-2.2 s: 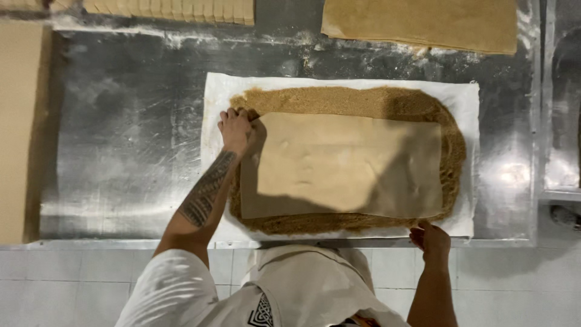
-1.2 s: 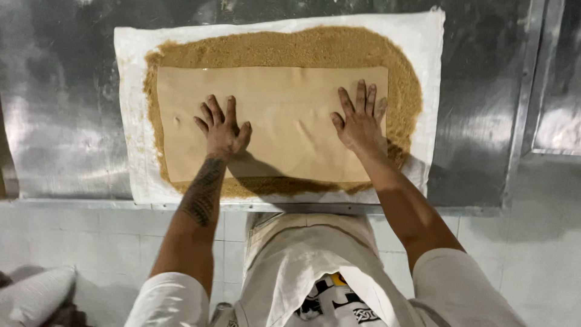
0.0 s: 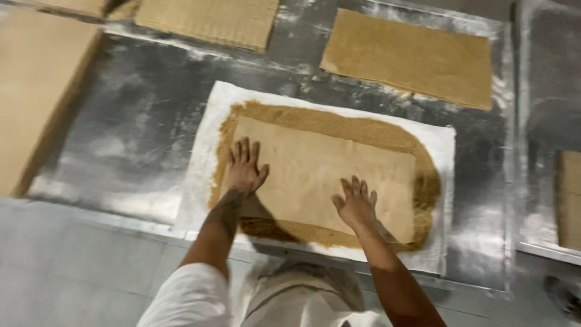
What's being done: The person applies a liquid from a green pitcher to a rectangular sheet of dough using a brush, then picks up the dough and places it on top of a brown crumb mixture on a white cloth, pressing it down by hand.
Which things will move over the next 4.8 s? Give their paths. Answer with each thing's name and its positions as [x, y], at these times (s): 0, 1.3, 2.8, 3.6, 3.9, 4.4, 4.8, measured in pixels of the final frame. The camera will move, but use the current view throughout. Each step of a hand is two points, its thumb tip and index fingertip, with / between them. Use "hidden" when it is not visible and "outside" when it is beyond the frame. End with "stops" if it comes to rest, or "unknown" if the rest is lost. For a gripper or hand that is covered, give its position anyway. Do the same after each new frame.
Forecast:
rectangular dough sheet: [322, 180] [295, 174] [439, 11] [417, 31] [413, 39] [422, 29] [414, 35]
left hand: [268, 162]/[255, 138] [213, 174]/[222, 172] [344, 1]/[350, 4] [330, 26]/[325, 34] [334, 28]/[326, 25] [342, 33]/[329, 29] [330, 43]/[324, 35]
right hand: [335, 194]/[348, 176] [375, 191]/[377, 182] [504, 47]/[500, 43] [494, 42]/[488, 44] [494, 41]/[488, 45] [507, 53]/[518, 50] [497, 89]/[508, 75]

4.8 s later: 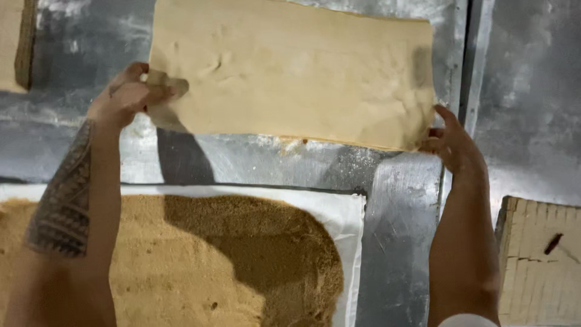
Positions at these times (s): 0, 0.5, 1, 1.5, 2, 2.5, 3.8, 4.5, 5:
rectangular dough sheet: [290, 73] [293, 70] [299, 60] [305, 61] [302, 57] [299, 65] [271, 99] stops
left hand: [162, 94]/[156, 75] [146, 95]/[151, 76] [163, 82]/[155, 73] [152, 72]/[150, 68] [168, 75]/[157, 61] [181, 90]/[181, 84] outside outside outside
right hand: [419, 135]/[438, 104] [434, 138]/[451, 122] [358, 101]/[367, 72] [353, 44]/[362, 24] [236, 64]/[244, 25] [202, 36]/[212, 1] [227, 118]/[231, 78] [143, 257]/[148, 231] [95, 274]/[99, 260]

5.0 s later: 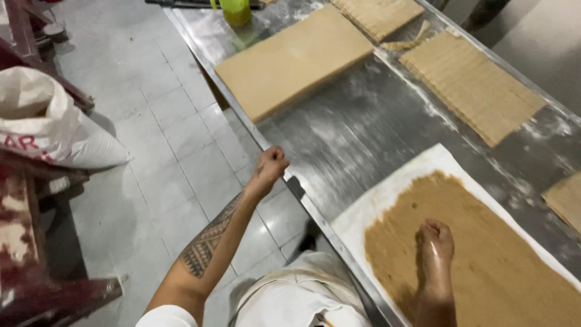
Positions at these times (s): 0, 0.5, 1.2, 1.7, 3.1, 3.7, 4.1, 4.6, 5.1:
green plastic pitcher: [235, 9] [235, 9] [216, 9] [188, 21] outside outside stops
yellow and black brush: hidden outside outside [203, 29] outside [280, 51] [330, 42] [291, 46] [309, 24]
left hand: [294, 170]/[288, 167] [322, 149]/[322, 147] [204, 13]/[203, 24] [172, 15]/[175, 29] outside [179, 7]/[182, 12] [184, 5]/[187, 14] stops
right hand: [424, 224]/[426, 220] [450, 136]/[453, 132] [289, 73]/[297, 70] [205, 10]/[213, 5] outside [275, 46]/[277, 42] [322, 40]/[324, 43] [289, 38]/[288, 41] [301, 23]/[302, 21]

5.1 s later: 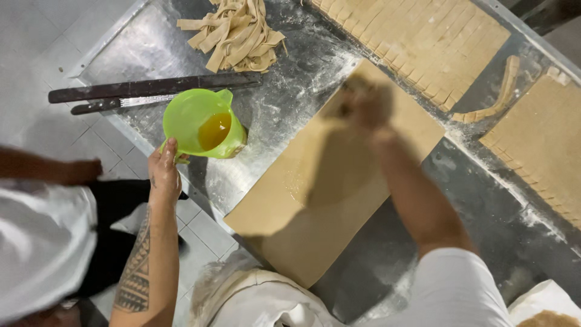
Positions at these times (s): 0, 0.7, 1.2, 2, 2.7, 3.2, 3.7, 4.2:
green plastic pitcher: [205, 124] [204, 119] [198, 126] [188, 134] [197, 140] [197, 141] [201, 135] [211, 122]
yellow and black brush: [356, 98] [449, 122] [385, 152] [362, 67] [280, 204] [288, 193] [311, 165] [235, 236]
left hand: [172, 138]/[184, 137] [173, 139]/[185, 138] [171, 142]/[183, 144] [164, 151]/[178, 153] [172, 155]/[187, 158] [171, 157]/[187, 166] [179, 151]/[195, 161] [187, 139]/[200, 146]
right hand: [348, 108]/[350, 105] [463, 117]/[471, 117] [382, 160]/[380, 149] [359, 80]/[354, 72] [272, 207]/[269, 200] [282, 195]/[280, 187] [298, 178]/[296, 167] [235, 256]/[234, 248]

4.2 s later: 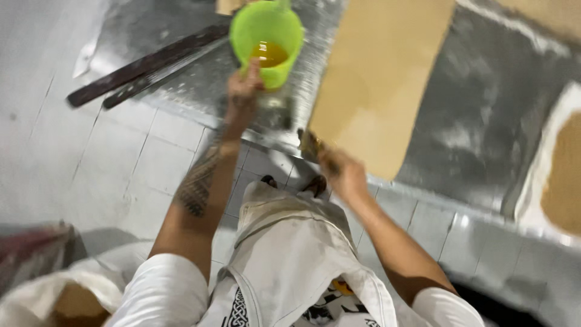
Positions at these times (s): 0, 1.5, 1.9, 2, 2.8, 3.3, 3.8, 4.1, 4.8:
rectangular dough sheet: [379, 73] [379, 73] [379, 73] [379, 73] [379, 73] [379, 73] [368, 77] [372, 71] [359, 104]
green plastic pitcher: [267, 42] [316, 34] [312, 22] [312, 19] [288, 24] [303, 4] stops
yellow and black brush: [318, 153] [459, 66] [428, 122] [423, 146] outside outside stops
left hand: [253, 66]/[260, 74] [280, 51]/[272, 60] [278, 37]/[270, 46] [279, 34]/[272, 40] [269, 37]/[270, 52] [225, 58]/[219, 58] [353, 102]/[345, 97] [400, 63]/[396, 65] [308, 123]/[310, 110]
right hand: [330, 164]/[327, 157] [437, 75]/[430, 74] [414, 138]/[410, 126] [407, 168]/[404, 157] [295, 4]/outside outside outside outside [414, 139]/[401, 133]

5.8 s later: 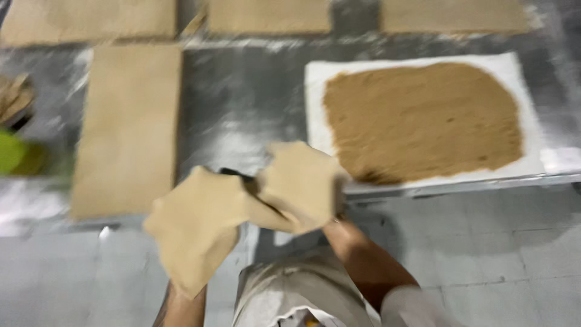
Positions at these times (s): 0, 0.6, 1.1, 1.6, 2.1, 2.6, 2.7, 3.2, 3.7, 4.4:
rectangular dough sheet: [250, 202] [440, 122] [416, 139] [431, 141] [455, 123] [455, 123] [455, 123] [455, 123] [455, 123] [443, 121]
left hand: [188, 211]/[204, 203] [345, 112]/[358, 113] [349, 161]/[343, 160] [352, 182]/[341, 167] [421, 139]/[404, 118] [426, 141]/[414, 119] [425, 149]/[416, 124] [405, 139]/[387, 118] [442, 128]/[434, 107] [442, 118]/[433, 102]
right hand: [309, 160]/[295, 167] [534, 138]/[518, 140] [502, 170]/[494, 170] [507, 179]/[508, 185] [446, 132]/[451, 115] [444, 143]/[444, 124] [440, 149]/[439, 129] [483, 150]/[494, 134] [487, 159]/[497, 157] [492, 153]/[496, 148]

